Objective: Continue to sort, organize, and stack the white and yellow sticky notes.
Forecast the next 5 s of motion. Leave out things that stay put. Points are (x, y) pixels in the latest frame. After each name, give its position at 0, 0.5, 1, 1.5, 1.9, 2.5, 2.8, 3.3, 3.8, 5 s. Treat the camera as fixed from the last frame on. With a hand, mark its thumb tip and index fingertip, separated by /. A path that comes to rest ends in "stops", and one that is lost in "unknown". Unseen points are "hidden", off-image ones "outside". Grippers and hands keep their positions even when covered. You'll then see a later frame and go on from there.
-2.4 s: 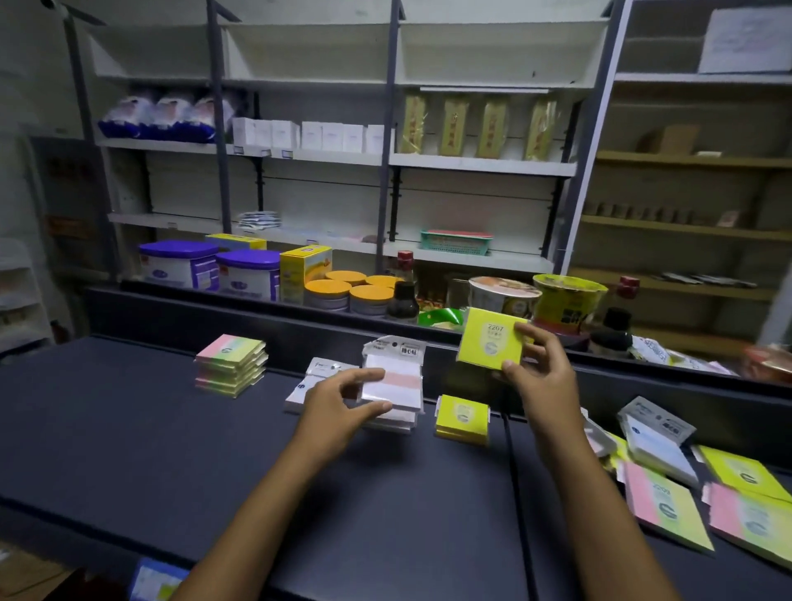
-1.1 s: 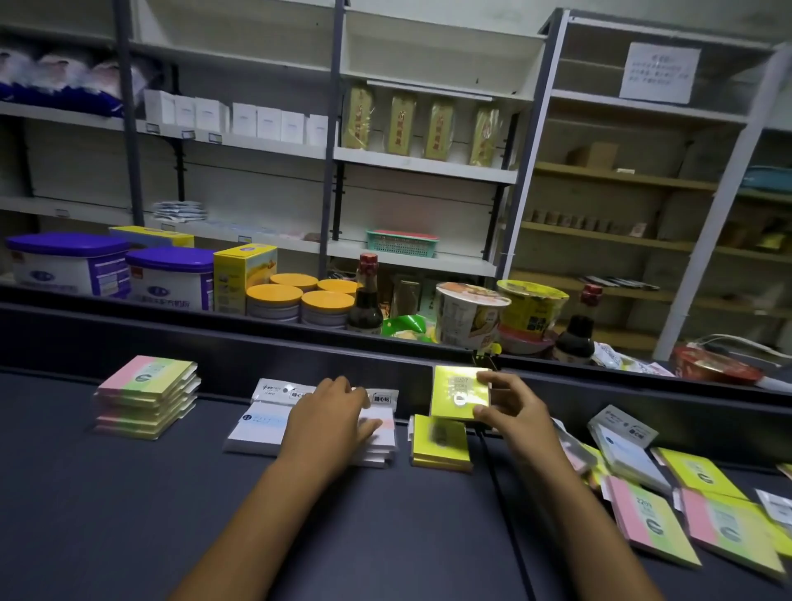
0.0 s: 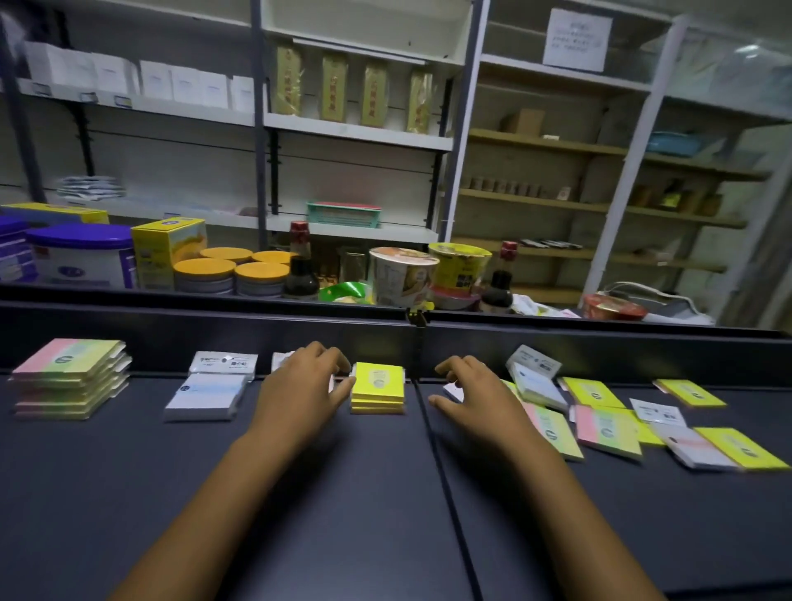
white sticky note pack with blue stripe: (536, 377) (536, 377) (536, 377) (536, 377) (536, 377) (543, 378) (542, 344) (524, 305) (511, 309) (550, 343)
white sticky note pack with blue stripe: hidden hidden hidden hidden hidden hidden (556, 384) (556, 384) (553, 382) (648, 370)
left hand: (354, 372)/(349, 363) (554, 438)/(530, 411) (747, 526)/(704, 494) (627, 421)/(603, 408) (553, 372)/(533, 361) (541, 382)/(524, 361) (538, 347)/(526, 338) (518, 317)/(513, 308) (509, 323)/(493, 312) (544, 356)/(535, 342)
right hand: (431, 392)/(436, 368) (646, 470)/(651, 430) outside (727, 452)/(718, 417) (632, 392)/(631, 372) (590, 373)/(589, 353) (592, 364)/(591, 346) (548, 379)/(548, 364) (545, 393)/(550, 378) (643, 400)/(653, 351)

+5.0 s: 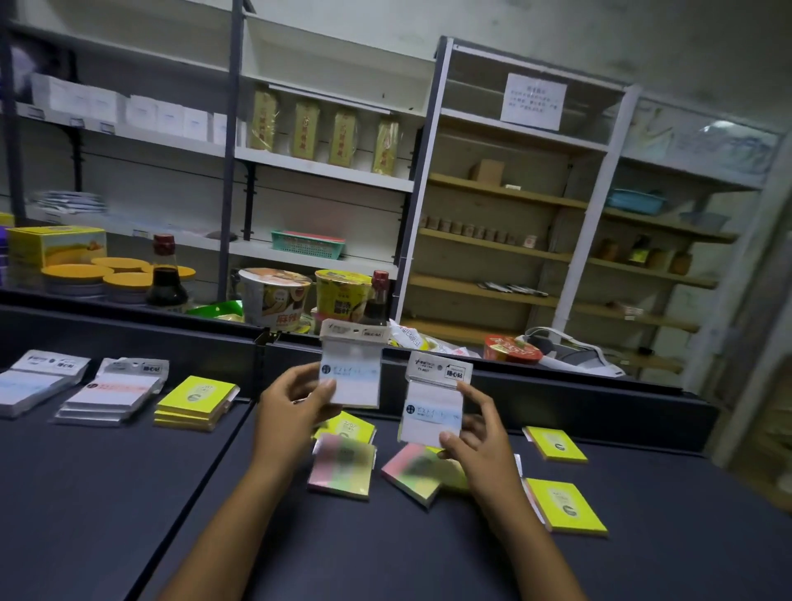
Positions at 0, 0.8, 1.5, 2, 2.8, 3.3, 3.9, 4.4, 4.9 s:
white sticky note pack with blue stripe: (351, 368) outside hidden outside outside outside outside outside hidden
white sticky note pack with blue stripe: (433, 404) (394, 547) outside outside (64, 280) (79, 270) (71, 293) (26, 353) (30, 368)
left hand: (332, 380)/(326, 365) outside unknown
right hand: (444, 438)/(454, 386) outside/(432, 538) outside outside (64, 317)/(68, 271) (75, 304)/(81, 261) (58, 320)/(69, 281) (3, 366)/(27, 340) (3, 373)/(35, 355)

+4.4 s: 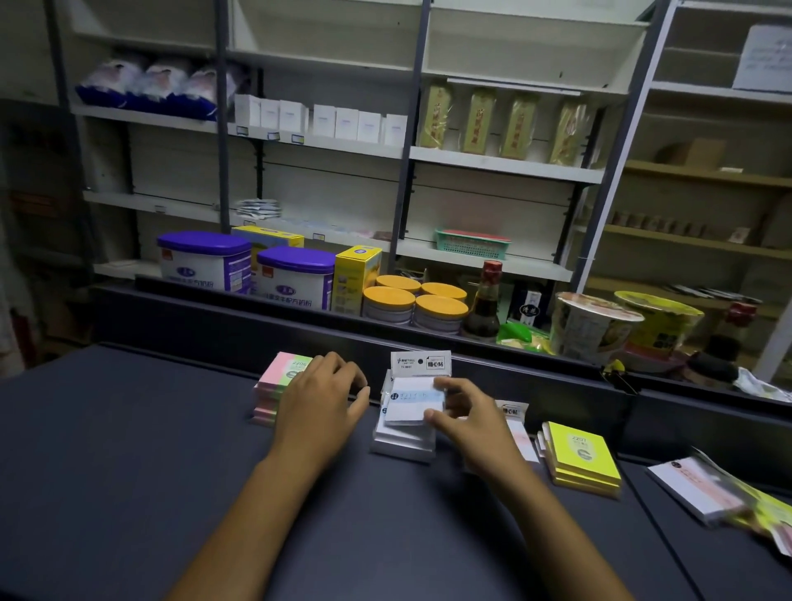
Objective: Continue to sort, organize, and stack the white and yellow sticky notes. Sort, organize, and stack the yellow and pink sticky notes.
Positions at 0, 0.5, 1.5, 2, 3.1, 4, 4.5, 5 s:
left hand: (364, 388)/(360, 386) (363, 386)/(360, 384) (509, 444)/(499, 422) outside outside outside outside outside
right hand: (427, 412)/(432, 382) (421, 417)/(424, 394) (619, 508)/(646, 479) outside outside outside outside outside

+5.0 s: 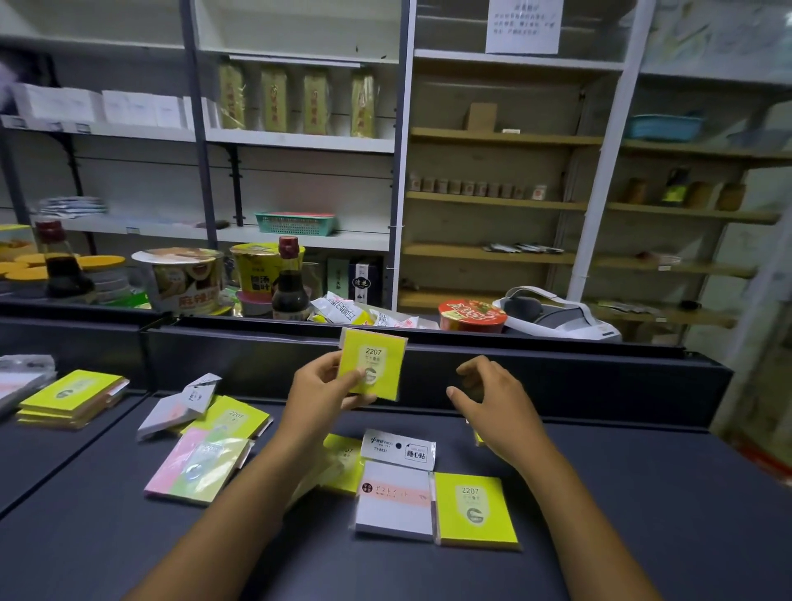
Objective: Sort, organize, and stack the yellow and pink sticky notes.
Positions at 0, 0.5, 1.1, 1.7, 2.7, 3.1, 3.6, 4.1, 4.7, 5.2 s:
yellow sticky note pack: (371, 363) (390, 364) (384, 366) (378, 365) (310, 397) outside hidden outside outside outside
yellow sticky note pack: hidden (496, 426) (479, 435) (467, 441) (470, 408) (266, 529) hidden outside outside outside
left hand: (362, 372)/(366, 360) (377, 376)/(377, 360) (372, 376)/(373, 360) (366, 374)/(366, 360) (294, 412)/(284, 393) outside unknown
right hand: (448, 384)/(458, 370) (497, 425)/(515, 402) (477, 449)/(493, 417) (473, 455)/(472, 414) (489, 432)/(498, 379) (330, 540)/(333, 474) outside outside outside (58, 345)/(67, 313)

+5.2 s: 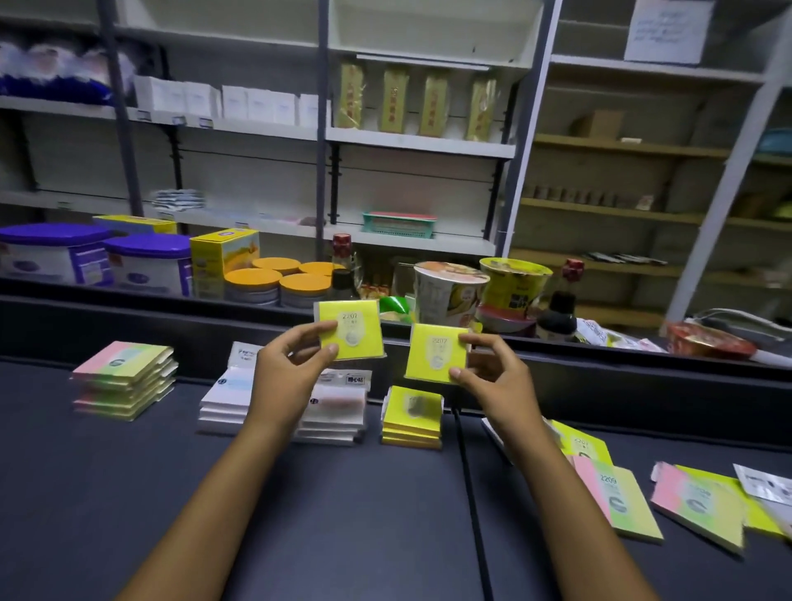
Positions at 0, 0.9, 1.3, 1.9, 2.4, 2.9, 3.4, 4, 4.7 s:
yellow sticky note pack: (350, 330) (362, 340) (389, 357) (421, 391) stops
yellow sticky note pack: (437, 353) (407, 401) (411, 403) hidden hidden hidden hidden hidden hidden
white sticky note pack with pink stripe: (525, 429) (525, 429) (525, 429) (525, 429) (525, 429) (525, 429) (525, 429) (529, 427) (543, 378)
left hand: (336, 347)/(336, 322) (344, 354)/(345, 330) (372, 369)/(376, 347) (410, 392)/(413, 378) (421, 386)/(420, 373) (542, 406)/(535, 393) (590, 426)/(580, 408) (523, 418)/(504, 392) (523, 377)/(516, 367)
right hand: (451, 369)/(460, 337) (426, 407)/(427, 387) (465, 399)/(474, 375) (469, 396)/(478, 375) (496, 411)/(504, 389) (634, 436)/(639, 401) (672, 440)/(668, 404) (612, 413)/(610, 385) (605, 420)/(601, 394)

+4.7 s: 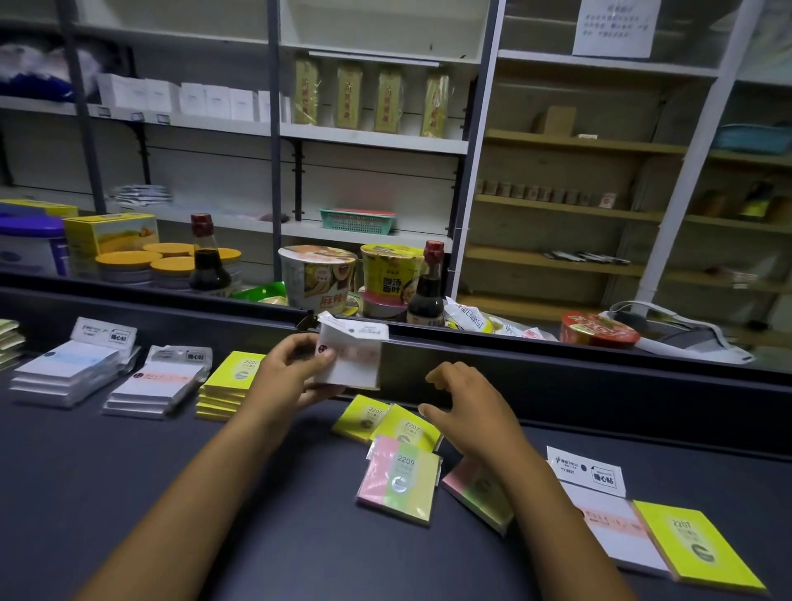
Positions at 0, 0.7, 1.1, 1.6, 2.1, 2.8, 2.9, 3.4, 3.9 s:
white sticky note pack with pink stripe: (350, 354) (346, 341) (343, 337) (314, 360) (153, 354) (140, 359) (148, 363) (153, 372) (153, 372)
yellow sticky note pack: (408, 431) (406, 431) (413, 417) (426, 362) (310, 357) (200, 321) (200, 319) (208, 323) (231, 353)
left hand: (332, 353)/(329, 344) (325, 351)/(323, 335) (323, 346)/(319, 329) (291, 372)/(279, 362) (120, 368)/(121, 345) (123, 358)/(131, 346) (133, 361)/(139, 349) (140, 362)/(146, 355) (140, 341)/(143, 327)
right hand: (419, 399)/(426, 374) (411, 440)/(426, 425) (419, 427)/(432, 399) (441, 366)/(454, 337) (324, 370)/(330, 334) (214, 331)/(214, 299) (216, 330)/(214, 298) (222, 329)/(220, 299) (244, 346)/(239, 327)

